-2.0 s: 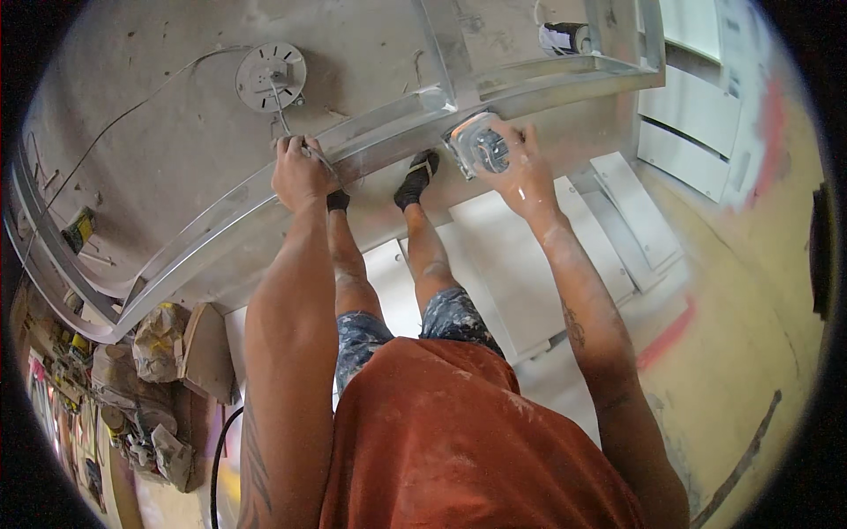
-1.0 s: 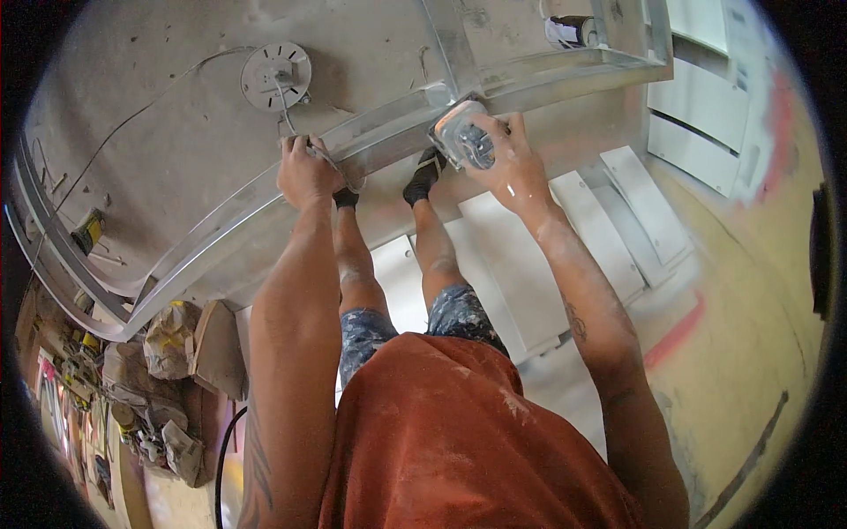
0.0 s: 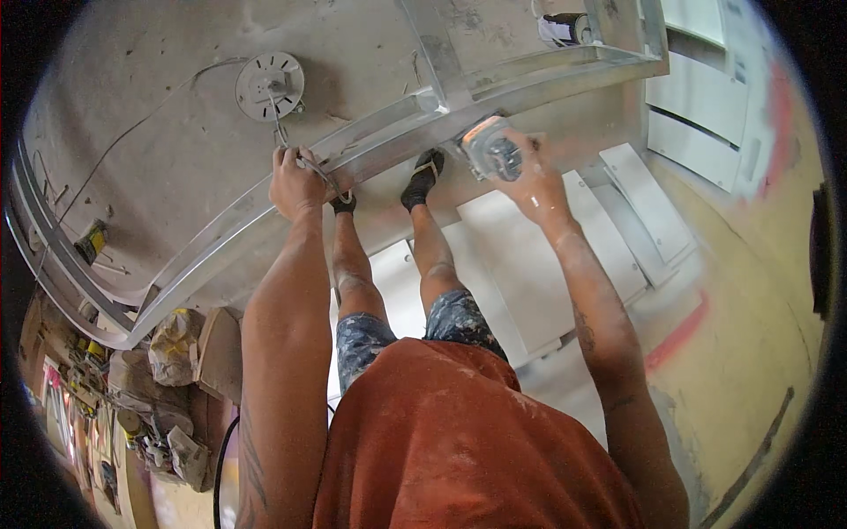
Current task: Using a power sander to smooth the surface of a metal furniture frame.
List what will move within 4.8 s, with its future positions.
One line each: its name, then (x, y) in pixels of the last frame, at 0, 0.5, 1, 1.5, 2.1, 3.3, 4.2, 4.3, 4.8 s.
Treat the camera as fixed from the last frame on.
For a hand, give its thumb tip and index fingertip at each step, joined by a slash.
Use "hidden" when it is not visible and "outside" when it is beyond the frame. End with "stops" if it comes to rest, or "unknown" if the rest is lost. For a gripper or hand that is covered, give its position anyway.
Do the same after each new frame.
grey and orange power sander: (491, 148) (461, 137) (477, 145) (482, 142) (489, 142) (517, 127) (464, 122) (509, 108) (646, 77)
thin black power cord: (315, 169) (313, 167) (317, 168) (318, 164) (318, 164) (320, 174) (315, 178) (313, 180) (304, 198)
left hand: (304, 144)/(299, 149) (303, 146)/(299, 151) (306, 145)/(302, 149) (309, 143)/(306, 147) (309, 142)/(305, 146) (304, 142)/(298, 146) (300, 149)/(293, 148) (299, 148)/(290, 146) (280, 159)/(281, 148)
right hand: (498, 172)/(505, 127) (473, 164)/(473, 117) (480, 166)/(499, 119) (485, 158)/(502, 114) (492, 157)/(507, 110) (512, 137)/(534, 95) (463, 139)/(475, 103) (504, 121)/(531, 88) (643, 82)/(666, 73)

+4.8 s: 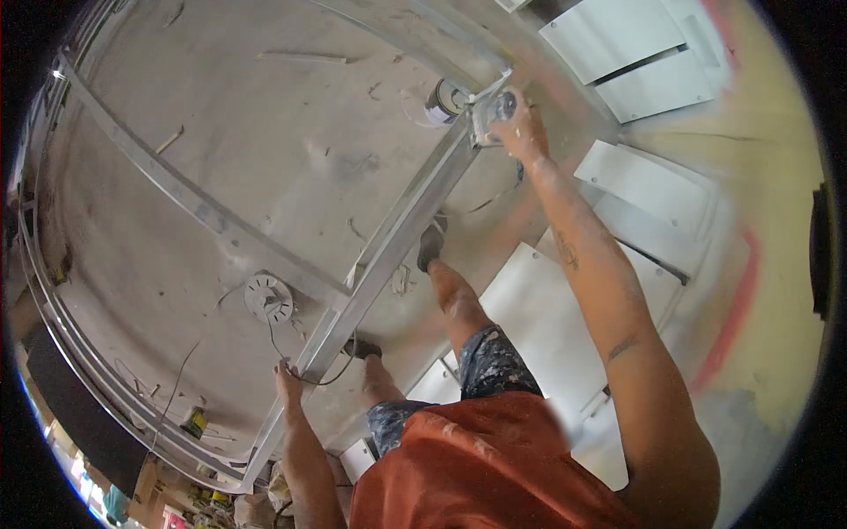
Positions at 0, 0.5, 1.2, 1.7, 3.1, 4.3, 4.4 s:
grey and orange power sander: (492, 114) (501, 45) (516, 64) (501, 42) (513, 59) (514, 55) (509, 52)
left hand: (290, 361)/(287, 353) (340, 261)/(323, 252) (415, 222)/(376, 221) (412, 223)/(371, 225) stops
right hand: (493, 122)/(508, 85) (499, 42)/(516, 18) (520, 63)/(523, 33) (504, 42)/(503, 11) (519, 64)/(507, 31) (518, 62)/(507, 30) (514, 57)/(503, 25)

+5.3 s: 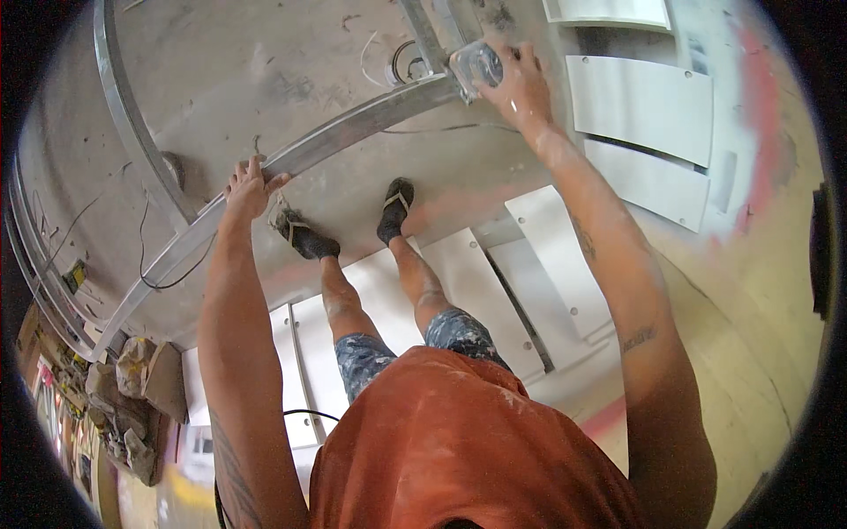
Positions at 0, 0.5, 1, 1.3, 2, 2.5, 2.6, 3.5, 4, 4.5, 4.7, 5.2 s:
grey and orange power sander: (475, 69) (480, 102) (480, 99) (488, 97) (485, 96) (485, 101) (492, 103) (494, 40) (492, 34) (499, 39) (500, 55) (495, 38)
right hand: (480, 76)/(486, 35) (492, 119)/(488, 75) (493, 116)/(488, 71) (501, 112)/(495, 66) (505, 113)/(496, 68) (502, 118)/(495, 71) (507, 119)/(500, 73) (506, 51)/(504, 6) (498, 42)/(502, 1) (506, 51)/(512, 8) (505, 64)/(513, 21) (496, 48)/(509, 4)

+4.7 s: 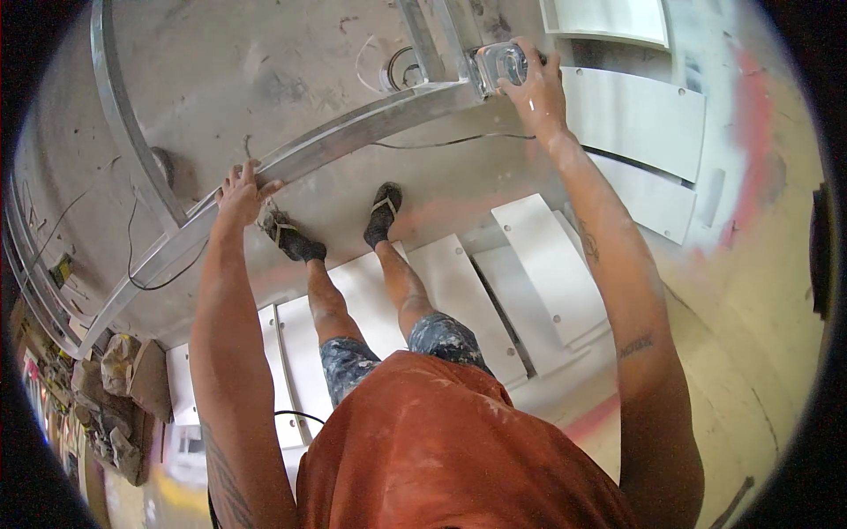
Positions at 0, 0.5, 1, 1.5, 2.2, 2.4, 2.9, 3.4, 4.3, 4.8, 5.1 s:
grey and orange power sander: (499, 67) (496, 50) (501, 62) (492, 45) (488, 92) (484, 106) (481, 118) (486, 112) (481, 122) (481, 107) (478, 105)
right hand: (503, 76)/(516, 34) (496, 60)/(513, 17) (501, 71)/(517, 30) (493, 56)/(513, 16) (493, 109)/(504, 65) (492, 121)/(494, 81) (496, 138)/(486, 93) (505, 129)/(495, 84) (501, 144)/(493, 96) (495, 125)/(495, 82) (489, 123)/(490, 76)

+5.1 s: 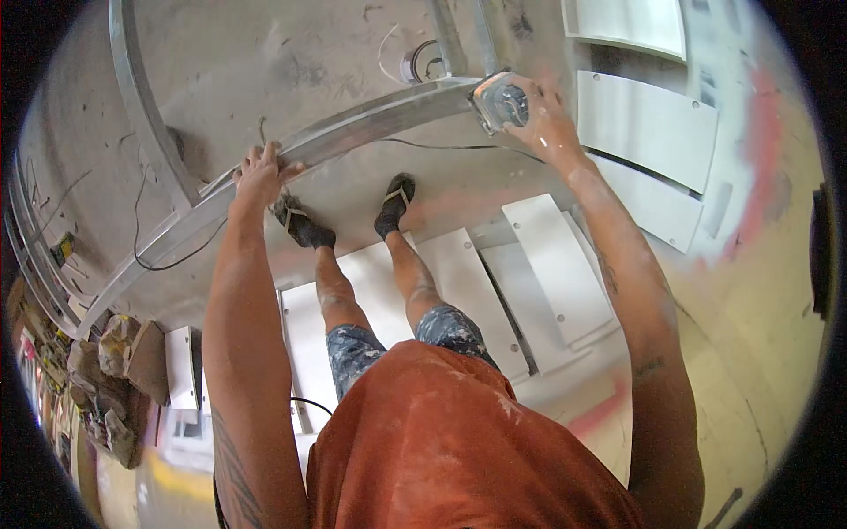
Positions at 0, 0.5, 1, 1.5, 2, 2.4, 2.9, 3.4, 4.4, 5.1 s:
grey and orange power sander: (500, 103) (512, 99) (500, 78) (510, 78) (497, 83) (512, 63) (511, 70) (517, 109) (501, 112) (516, 112)
right hand: (510, 121)/(514, 76) (514, 115)/(526, 72) (503, 84)/(524, 46) (509, 86)/(530, 49) (501, 93)/(518, 55) (514, 70)/(529, 33) (512, 77)/(528, 40) (521, 123)/(528, 85) (521, 128)/(509, 94) (530, 132)/(523, 93)

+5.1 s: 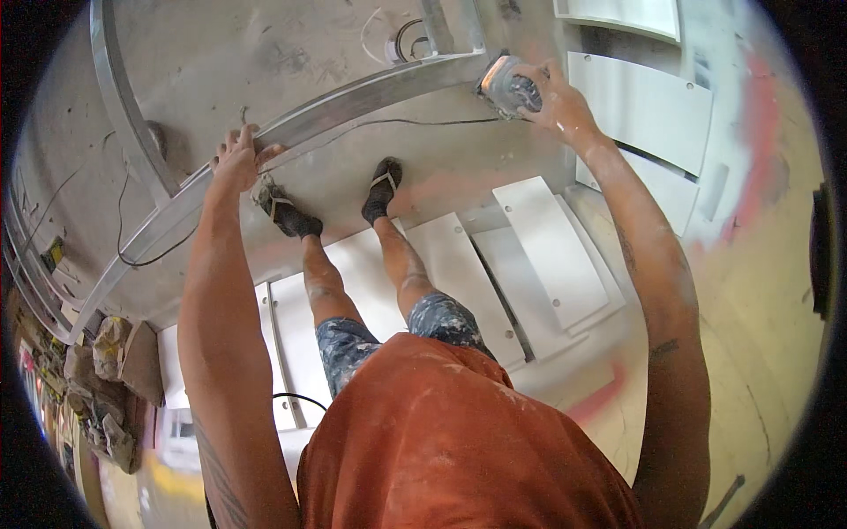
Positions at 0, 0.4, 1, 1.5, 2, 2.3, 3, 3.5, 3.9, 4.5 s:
grey and orange power sander: (508, 86) (499, 38) (505, 48) (493, 42) (487, 49) (520, 52) (502, 77) (495, 84) (491, 89) (506, 72)
right hand: (524, 107)/(515, 66) (514, 52)/(519, 8) (512, 59)/(527, 17) (498, 51)/(513, 8) (496, 61)/(505, 16) (520, 64)/(537, 23) (511, 93)/(515, 49) (505, 103)/(498, 60) (502, 112)/(494, 68) (517, 90)/(514, 49)

